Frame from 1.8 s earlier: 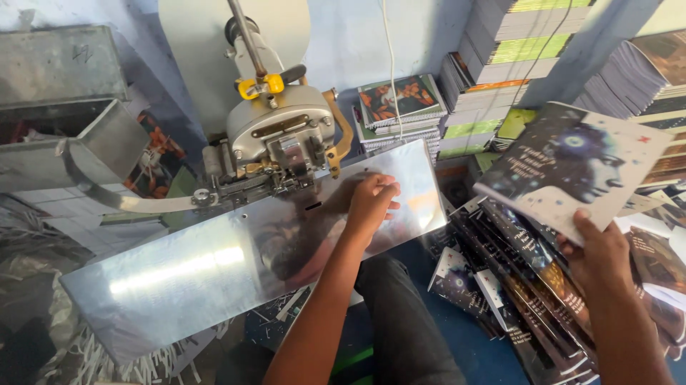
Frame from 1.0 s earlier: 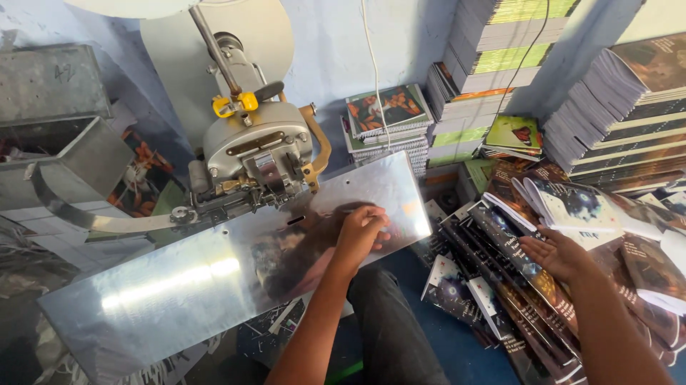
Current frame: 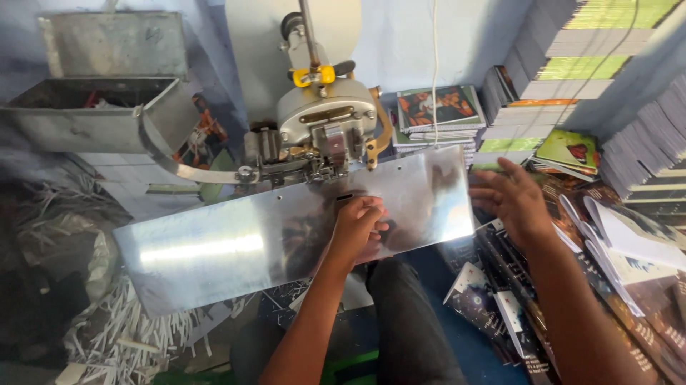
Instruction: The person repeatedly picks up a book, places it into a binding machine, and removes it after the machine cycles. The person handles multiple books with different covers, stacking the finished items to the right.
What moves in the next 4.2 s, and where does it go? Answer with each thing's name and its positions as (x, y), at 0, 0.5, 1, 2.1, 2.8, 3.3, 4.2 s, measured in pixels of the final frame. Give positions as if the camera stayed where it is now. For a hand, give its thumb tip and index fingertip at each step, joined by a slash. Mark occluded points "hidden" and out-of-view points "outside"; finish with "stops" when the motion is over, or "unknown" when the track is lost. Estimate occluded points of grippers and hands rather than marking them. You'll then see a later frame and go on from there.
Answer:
left hand: (378, 209)/(381, 203) (329, 213)/(335, 204) (259, 226)/(265, 218) outside outside outside outside
right hand: (496, 176)/(501, 161) (382, 204)/(382, 176) (314, 221)/(311, 192) (298, 232)/(291, 191) (300, 232)/(293, 191) stops

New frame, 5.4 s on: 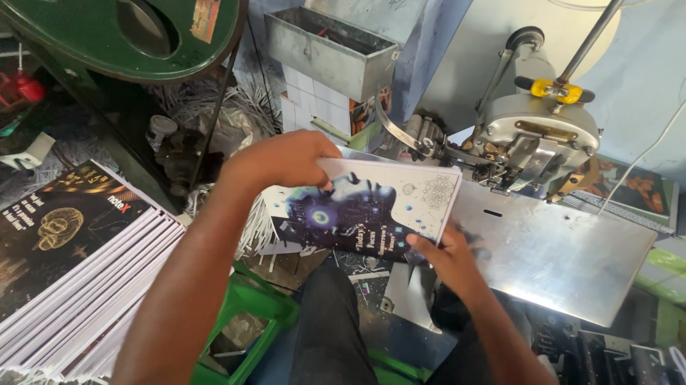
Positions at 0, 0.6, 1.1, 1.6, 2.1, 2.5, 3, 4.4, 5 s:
notebook with blue face cover: (359, 209) (383, 222) (376, 221) (337, 219) (306, 211) (290, 199) (306, 152) (356, 198) (387, 206)
left hand: (324, 189)/(333, 173) (341, 189)/(337, 164) (305, 222)/(308, 210) (284, 246)/(283, 229) (250, 243)/(248, 222) (224, 221)/(228, 210) (203, 138)/(235, 138) (309, 160)/(297, 151) (339, 168)/(330, 160)
right hand: (411, 239)/(408, 222) (433, 247)/(432, 233) (432, 247)/(431, 231) (409, 246)/(422, 204) (393, 265)/(383, 252) (374, 255)/(365, 241) (370, 196)/(363, 188) (422, 187)/(422, 195) (457, 198)/(457, 206)

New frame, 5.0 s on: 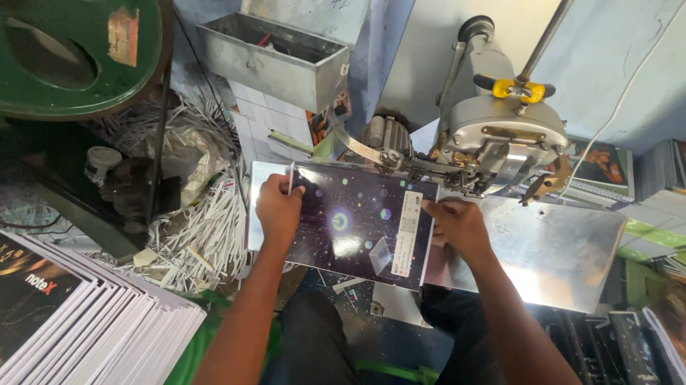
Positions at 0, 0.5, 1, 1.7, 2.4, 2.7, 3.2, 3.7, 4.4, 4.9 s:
notebook with blue face cover: (358, 222) (395, 228) (412, 229) (415, 231) (434, 236) (462, 242) (469, 245) (498, 250) (524, 255) (524, 258)
left hand: (302, 189)/(291, 182) (335, 193)/(323, 189) (352, 195)/(339, 190) (356, 196)/(344, 192) (376, 202)/(375, 182) (404, 210)/(404, 188) (409, 212)/(408, 190) (437, 215)/(437, 194) (461, 223)/(460, 201) (461, 226)/(459, 201)
right hand: (428, 205)/(429, 212) (465, 210)/(466, 217) (481, 214)/(498, 213) (485, 219)/(494, 191) (506, 226)/(516, 196) (540, 231)/(548, 202) (545, 233)/(553, 203) (489, 223)/(503, 196) (495, 228)/(508, 198) (499, 233)/(507, 200)

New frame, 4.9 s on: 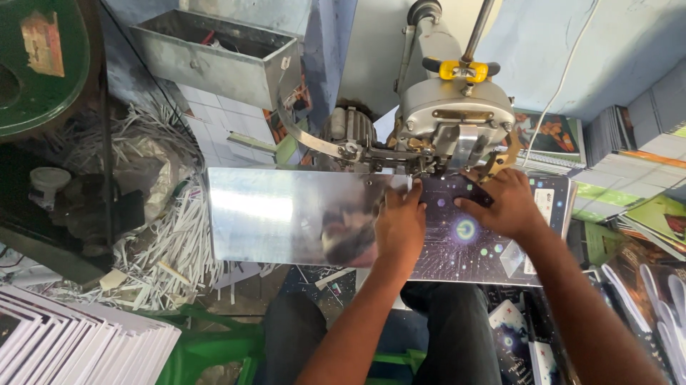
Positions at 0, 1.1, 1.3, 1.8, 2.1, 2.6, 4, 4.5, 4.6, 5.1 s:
notebook with blue face cover: (485, 229) (621, 234) (668, 243) outside (661, 257) (648, 277) outside stops
left hand: (423, 205)/(418, 181) (596, 216)/(577, 245) (628, 214)/(628, 239) (640, 225)/(642, 237) (610, 220)/(612, 221) (606, 222)/(605, 227) (576, 239)/(579, 244) (568, 236)/(571, 240) (563, 232)/(564, 237) (484, 217)/(489, 217)
right hand: (460, 207)/(464, 174) (648, 232)/(649, 218) outside outside outside (673, 365)/(661, 344) (652, 352)/(640, 350) outside outside (593, 242)/(608, 219)

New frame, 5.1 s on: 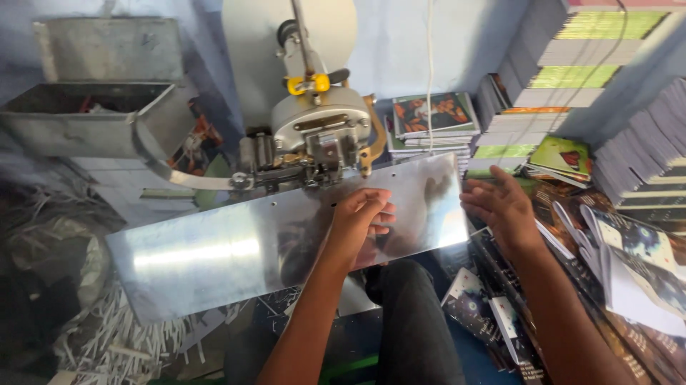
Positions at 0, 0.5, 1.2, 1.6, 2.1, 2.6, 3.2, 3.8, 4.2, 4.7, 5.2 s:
left hand: (380, 199)/(389, 197) (297, 220)/(307, 213) (190, 256)/(203, 246) (130, 279)/(142, 263) (58, 319)/(48, 305) outside outside outside outside outside outside
right hand: (482, 191)/(493, 167) (380, 209)/(381, 175) (273, 231)/(256, 207) (213, 236)/(199, 198) (207, 239)/(196, 196) (208, 239)/(198, 200) (206, 241)/(197, 200) (203, 243)/(195, 202) (203, 240)/(198, 201) (59, 362)/(73, 331) outside

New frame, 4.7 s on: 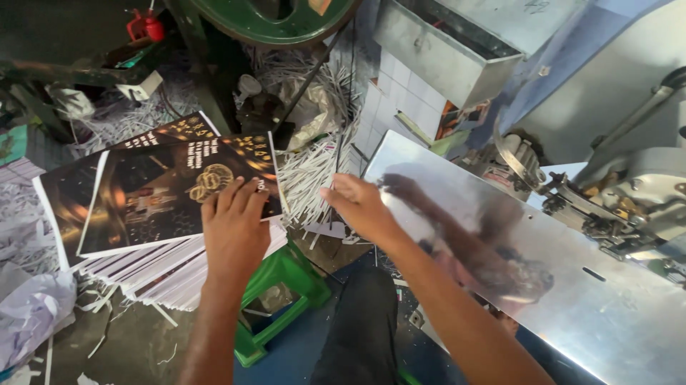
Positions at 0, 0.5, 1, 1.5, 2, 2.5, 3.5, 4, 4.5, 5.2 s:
black notebook with gold brain cover: (180, 192) (186, 190) (198, 194) (235, 159) (373, 176) (412, 201) (444, 219) (437, 210) (424, 206) (386, 180)
left hand: (259, 217)/(263, 193) (255, 234)/(256, 202) (206, 232)/(216, 226) (249, 199)/(241, 186) (315, 187)/(305, 164) (375, 183)/(375, 174) (404, 190)/(411, 176) (365, 157)/(352, 151) (339, 203)/(346, 188) (303, 195)/(306, 179)
right hand: (326, 192)/(334, 178) (280, 205)/(282, 211) (284, 231)/(284, 228) (315, 240)/(311, 242) (408, 221)/(425, 195) (442, 249)/(445, 229) (464, 255)/(460, 239) (462, 258)/(456, 255) (459, 252)/(451, 248) (438, 252)/(443, 208)

